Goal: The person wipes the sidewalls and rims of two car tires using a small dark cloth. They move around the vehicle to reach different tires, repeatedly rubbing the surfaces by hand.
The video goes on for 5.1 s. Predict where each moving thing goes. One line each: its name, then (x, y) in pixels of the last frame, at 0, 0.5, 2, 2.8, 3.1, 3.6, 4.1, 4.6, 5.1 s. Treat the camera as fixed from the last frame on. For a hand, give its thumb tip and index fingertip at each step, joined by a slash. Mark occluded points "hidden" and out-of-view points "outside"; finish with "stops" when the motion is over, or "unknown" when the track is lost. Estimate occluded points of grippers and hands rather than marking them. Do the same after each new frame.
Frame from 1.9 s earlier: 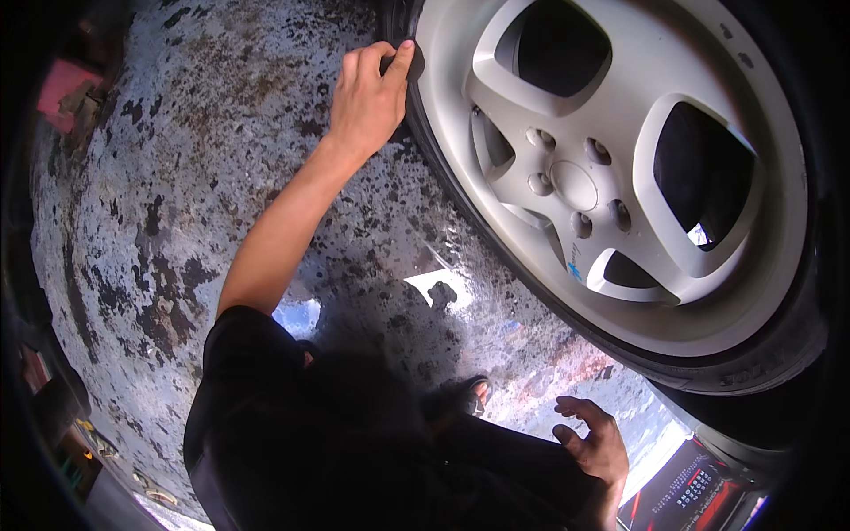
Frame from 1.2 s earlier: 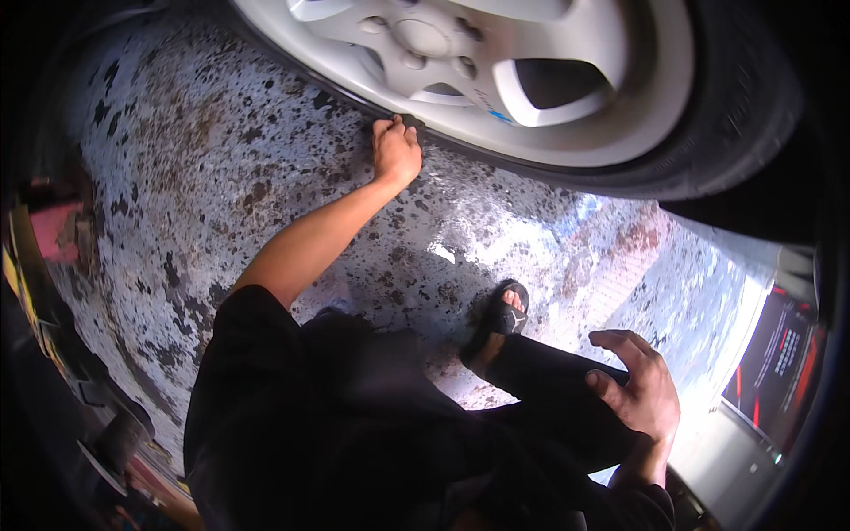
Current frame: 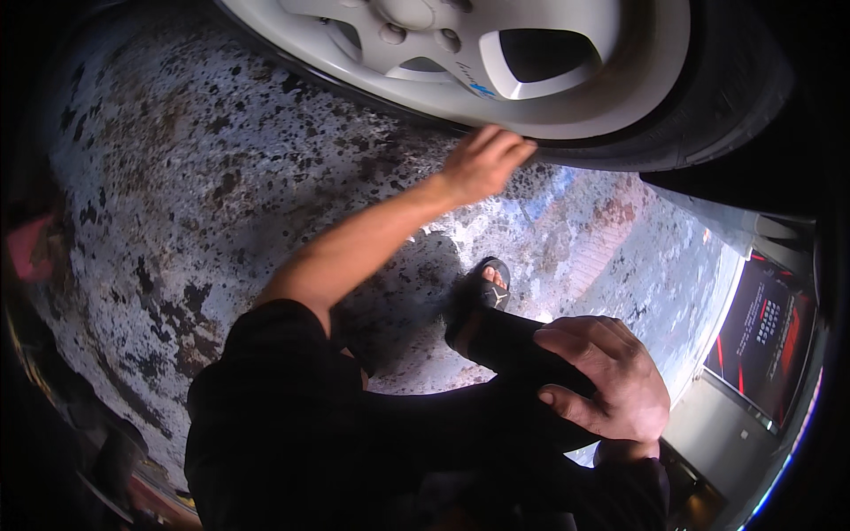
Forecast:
small dark sponge-like cloth: hidden hidden outside hidden outside (582, 156) (507, 177) hidden outside
left hand: (511, 155)/(530, 145) (421, 133)/(419, 120) outside unknown
right hand: (540, 395)/(547, 336) (533, 405)/(541, 347) (535, 404)/(534, 356) (550, 413)/(544, 369) (554, 406)/(548, 359) (543, 412)/(536, 360) (544, 411)/(548, 364) (564, 376)/(575, 337) (573, 365)/(579, 325)

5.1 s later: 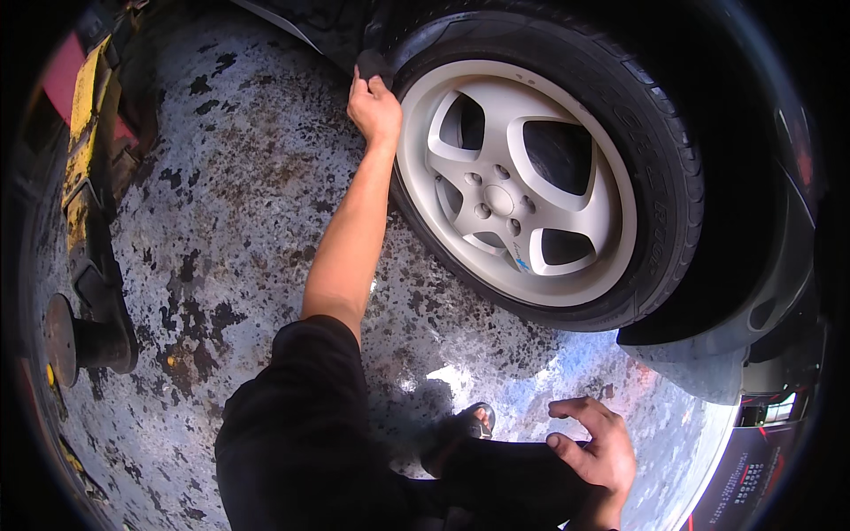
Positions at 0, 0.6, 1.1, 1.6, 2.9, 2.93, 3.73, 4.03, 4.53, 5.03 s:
small dark sponge-like cloth: (373, 69) (398, 46) (425, 34) (492, 39) (518, 36) (499, 16) hidden hidden hidden hidden
left hand: (382, 73)/(373, 64) (414, 53)/(403, 31) (447, 44)/(441, 23) (509, 44)/(503, 27) (548, 86)/(556, 69) (521, 50)/(523, 30) (654, 148)/(664, 148) (650, 167)/(662, 177) (660, 158)/(674, 170) (693, 224)/(699, 225)
right hand: (551, 440)/(558, 412) (543, 442)/(551, 411) (538, 442)/(543, 406) (533, 448)/(539, 411) (547, 478)/(552, 442) (548, 478)/(553, 442) (536, 452)/(543, 416) (539, 467)/(544, 432) (552, 469)/(554, 432) (542, 460)/(542, 416)

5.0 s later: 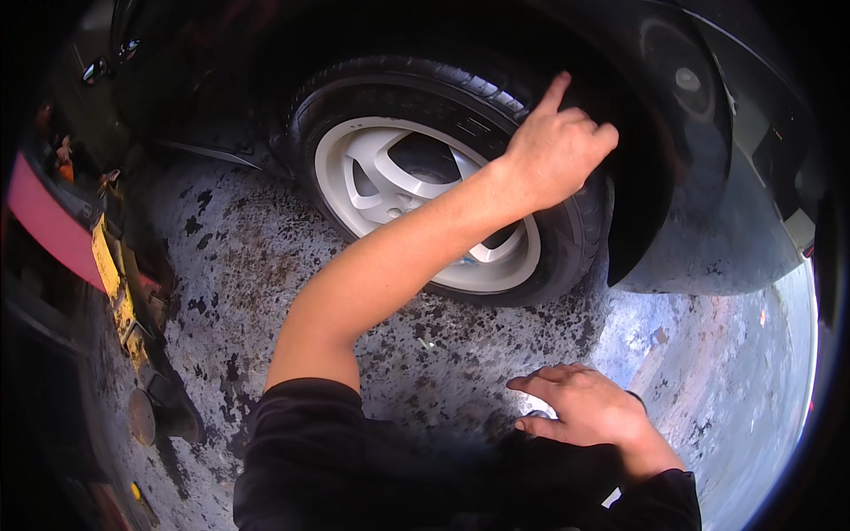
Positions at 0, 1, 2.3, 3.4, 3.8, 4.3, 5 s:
small dark sponge-like cloth: hidden (550, 249) (548, 298) (568, 278) (578, 203) (562, 212) (539, 225)
left hand: (572, 131)/(581, 126) (539, 270)/(538, 244) (440, 352)/(436, 315) (397, 361)/(399, 322) (409, 361)/(413, 327) (411, 371)/(426, 339) (403, 371)/(418, 335)
right hand: (519, 432)/(510, 388) (515, 327)/(564, 274) (550, 294)/(554, 288) (547, 284)/(571, 284) (539, 221)/(571, 209) (510, 189)/(522, 164) (519, 235)/(524, 214)

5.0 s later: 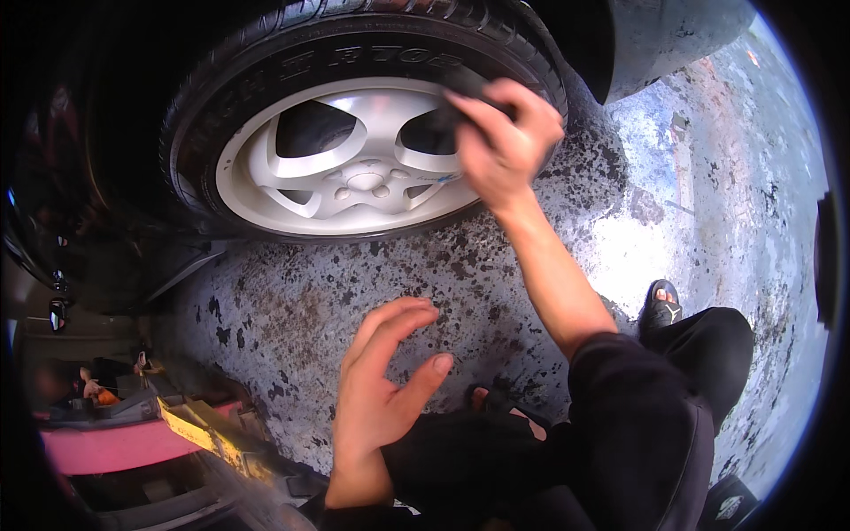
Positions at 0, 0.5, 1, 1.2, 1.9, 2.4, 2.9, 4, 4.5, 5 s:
small dark sponge-like cloth: (473, 97) (501, 108) (511, 119) (520, 183) (459, 263) (428, 238) (542, 170) (532, 174) (540, 173) (522, 180)
left hand: (446, 357)/(431, 313) (442, 365)/(428, 321) (435, 373)/(421, 329) (438, 375)/(428, 331) (471, 295)/(458, 257) (438, 245)/(412, 239) (525, 181)/(525, 193) (520, 185)/(518, 181) (528, 183)/(526, 183) (510, 188)/(504, 195)
right hand: (462, 122)/(445, 98) (491, 112)/(485, 89) (497, 137)/(506, 122) (520, 170)/(534, 163) (632, 164)/(639, 157) (587, 184)/(586, 177) (639, 209)/(631, 200) (653, 211)/(645, 201) (667, 225)/(660, 215) (654, 223)/(646, 214)

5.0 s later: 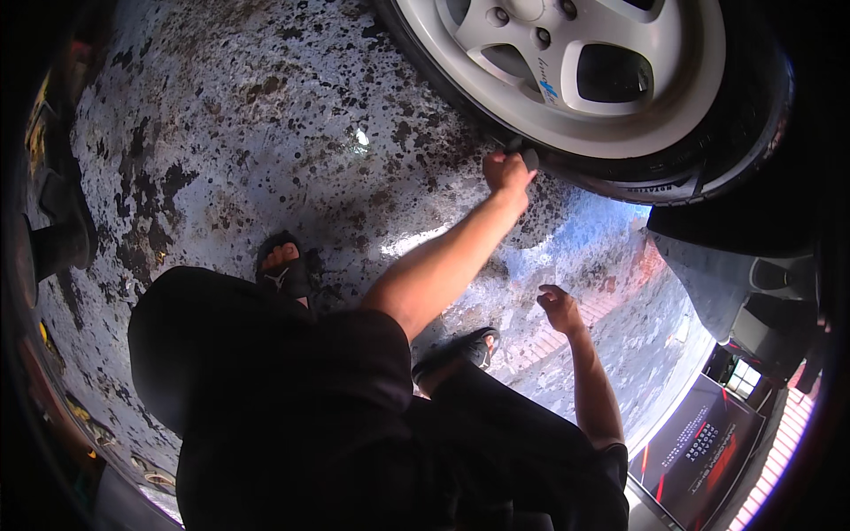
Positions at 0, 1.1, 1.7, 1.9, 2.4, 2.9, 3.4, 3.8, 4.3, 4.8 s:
small dark sponge-like cloth: (526, 159) (438, 122) (387, 41) (410, 67) (379, 11) outside outside outside outside outside
left hand: (513, 150)/(499, 145) (452, 111)/(441, 104) (409, 35)/(400, 33) (424, 62)/(414, 57) (393, 6)/(383, 4) outside outside outside outside outside
right hand: (538, 300)/(539, 288) (570, 296)/(571, 282) (578, 285)/(578, 268) (563, 294)/(561, 281) (569, 280)/(565, 270) (570, 276)/(563, 268) (572, 269)/(566, 262) (578, 275)/(570, 267) (578, 271)/(574, 260) (571, 271)/(570, 259)

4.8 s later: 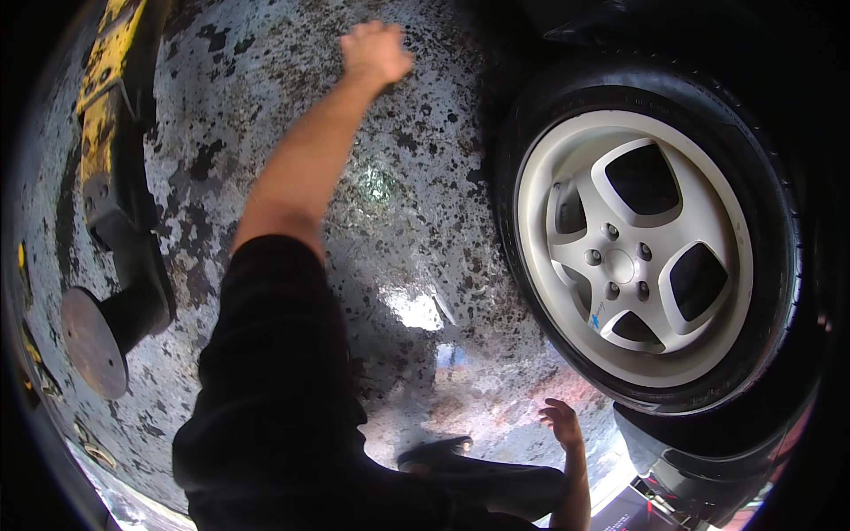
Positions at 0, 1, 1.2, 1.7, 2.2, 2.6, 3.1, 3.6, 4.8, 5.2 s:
small dark sponge-like cloth: (499, 122) (486, 190) (485, 158) (746, 117) (686, 414) (545, 443) (149, 519) hidden hidden hidden
left hand: (402, 60)/(397, 39) (487, 190)/(471, 181) (488, 149)/(481, 146) (738, 115)/(750, 111) (666, 420)/(673, 416) (542, 444)/(544, 442) (153, 526)/(143, 511) unknown
right hand: (545, 411)/(546, 400) (548, 447)/(546, 438) (543, 453)/(541, 445) (541, 441)/(539, 430) (534, 439)/(537, 427) (522, 468)/(523, 458) outside/(585, 518) unknown

